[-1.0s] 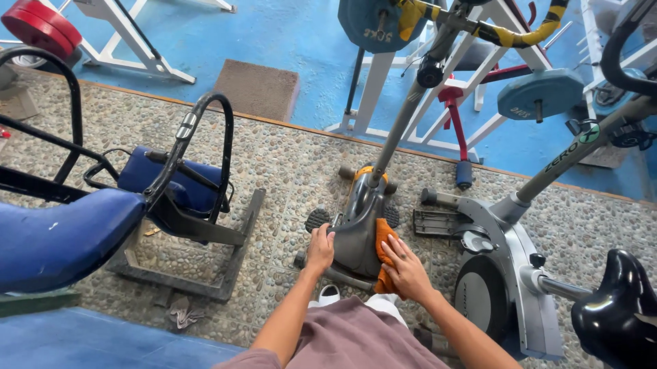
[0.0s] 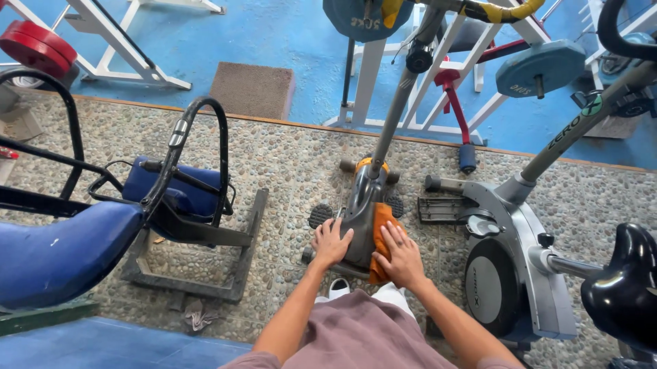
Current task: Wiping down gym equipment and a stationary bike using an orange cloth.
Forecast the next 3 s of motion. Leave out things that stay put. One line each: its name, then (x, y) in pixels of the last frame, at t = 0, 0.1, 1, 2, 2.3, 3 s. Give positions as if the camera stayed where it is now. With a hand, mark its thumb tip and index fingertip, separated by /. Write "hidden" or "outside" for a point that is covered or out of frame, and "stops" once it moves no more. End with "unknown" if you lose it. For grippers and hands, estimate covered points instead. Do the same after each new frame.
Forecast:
orange cloth: (382, 238) (382, 240) (371, 227) (378, 248) (378, 246) (373, 236)
left hand: (351, 229)/(340, 220) (351, 227)/(339, 219) (344, 234)/(336, 222) (338, 235)/(332, 222) (339, 236)/(333, 223) (341, 231)/(333, 224)
right hand: (371, 255)/(380, 226) (372, 252)/(384, 224) (353, 244)/(365, 213) (373, 233)/(388, 218) (370, 246)/(387, 221) (350, 262)/(363, 227)

